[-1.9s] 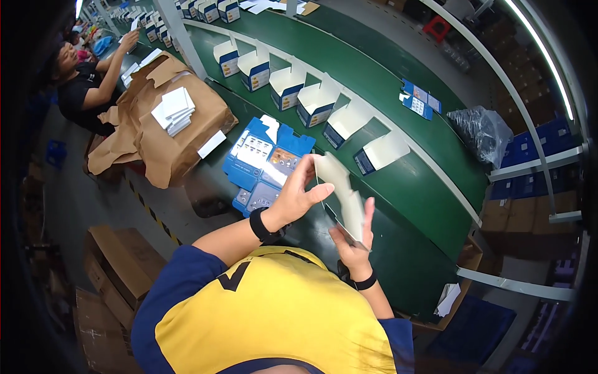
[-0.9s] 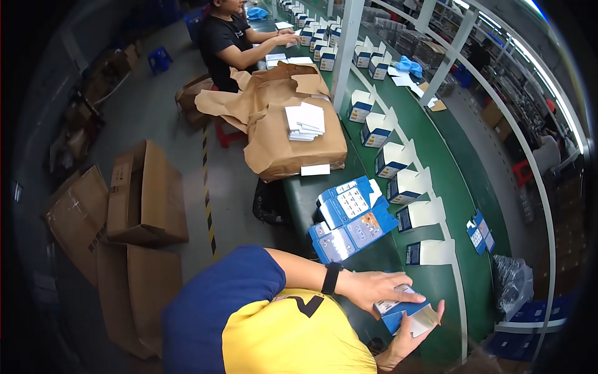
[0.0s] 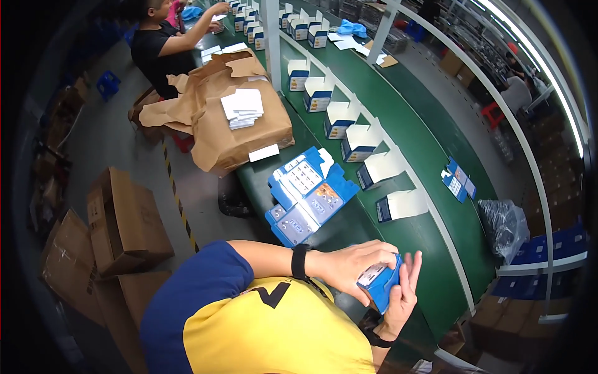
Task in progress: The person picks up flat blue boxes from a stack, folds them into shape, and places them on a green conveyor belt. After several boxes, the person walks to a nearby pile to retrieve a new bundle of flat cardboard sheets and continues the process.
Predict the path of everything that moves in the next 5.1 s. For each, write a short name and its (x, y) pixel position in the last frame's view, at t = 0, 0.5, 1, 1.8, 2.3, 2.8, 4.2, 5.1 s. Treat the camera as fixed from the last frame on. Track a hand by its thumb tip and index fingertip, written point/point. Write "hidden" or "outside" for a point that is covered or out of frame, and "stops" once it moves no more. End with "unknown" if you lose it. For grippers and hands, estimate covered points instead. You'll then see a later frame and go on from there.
blue cardboard box: (381, 281) (385, 274) (385, 287) (383, 285) (395, 278) (422, 248) (402, 185) (412, 187)
blue cardboard box: (309, 196) (309, 196) (309, 196) (309, 196) (309, 196) (309, 196) (311, 198) (376, 259)
left hand: (366, 302)/(392, 276) (357, 296)/(394, 257) (350, 303)/(388, 265) (346, 299)/(396, 272) (376, 288)/(404, 259) (352, 239)/(383, 222) (304, 208)/(313, 163) (382, 244)/(384, 213)
right hand: (389, 286)/(410, 263) (374, 270)/(389, 251) (377, 274)/(389, 255) (378, 281)/(405, 246) (433, 283)/(425, 245) (414, 265)/(424, 250) (387, 199)/(419, 188) (357, 281)/(367, 278)

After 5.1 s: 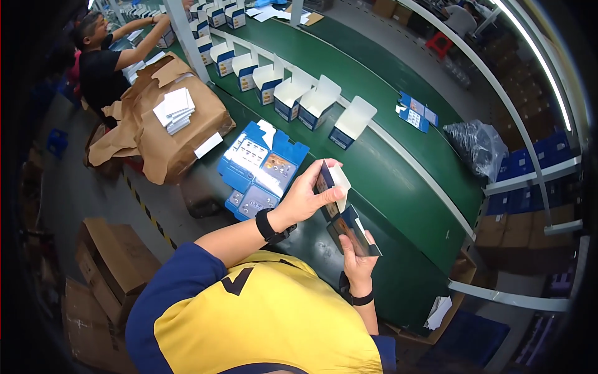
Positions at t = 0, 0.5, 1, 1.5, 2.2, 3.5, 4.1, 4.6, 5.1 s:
blue cardboard box: (344, 212) (381, 225) (367, 238) (375, 245) (381, 243) (390, 246) (384, 245) (398, 163) (415, 190)
blue cardboard box: (262, 170) (262, 170) (262, 170) (262, 170) (262, 170) (262, 170) (262, 170) (275, 181) (301, 195)
left hand: (341, 195)/(337, 163) (345, 267)/(360, 210) (336, 248)/(360, 189) (347, 237)/(335, 179) (339, 248)/(351, 193) (338, 260)/(366, 216) (345, 251)/(378, 242) (282, 190)/(268, 148) (302, 193)/(293, 158)
right hand: (333, 240)/(344, 234) (363, 252)/(410, 211) (348, 308)/(367, 217) (369, 302)/(384, 220) (364, 271)/(398, 210) (346, 235)/(359, 204) (398, 219)/(392, 201) (382, 169)/(409, 158) (334, 197)/(333, 190)

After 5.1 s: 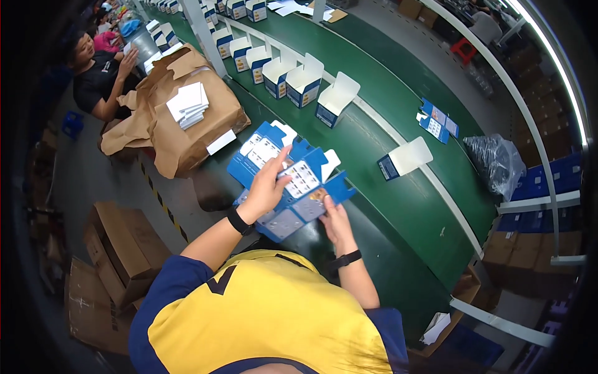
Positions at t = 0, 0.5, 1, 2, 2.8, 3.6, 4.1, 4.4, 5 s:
blue cardboard box: (299, 194) (355, 219) (390, 234) (402, 252) (372, 242) (401, 256) (419, 174) stops
blue cardboard box: (262, 159) (262, 159) (262, 159) (262, 159) (262, 159) (262, 159) (262, 159) (281, 180) (297, 188)
left hand: (294, 186)/(285, 146) (341, 208)/(341, 178) (346, 254)/(366, 196) (349, 271)/(379, 239) (342, 266)/(378, 222) (351, 260)/(382, 225) (285, 185)/(281, 136) (277, 185)/(270, 138) (283, 172)/(268, 146)
right hand: (332, 197)/(334, 192) (328, 245)/(365, 215) (368, 257)/(421, 220) (420, 250)/(418, 213) (350, 235)/(374, 201) (416, 226)/(406, 204) (403, 181)/(435, 172) (376, 192)/(397, 187) (300, 201)/(336, 186)

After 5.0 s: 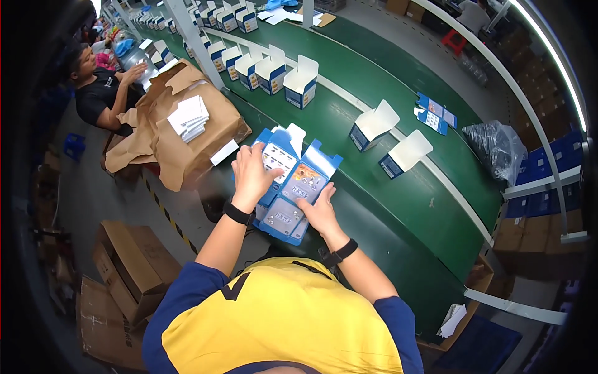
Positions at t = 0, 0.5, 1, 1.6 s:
blue cardboard box: (292, 185) (367, 211) (394, 242) (395, 236)
left hand: (277, 170)/(261, 146) (349, 194)/(344, 172) (357, 247)/(372, 186) (364, 259)/(388, 224)
right hand: (298, 199)/(333, 182) (352, 241)/(386, 203) (380, 278)/(415, 207) (427, 239)/(427, 196)

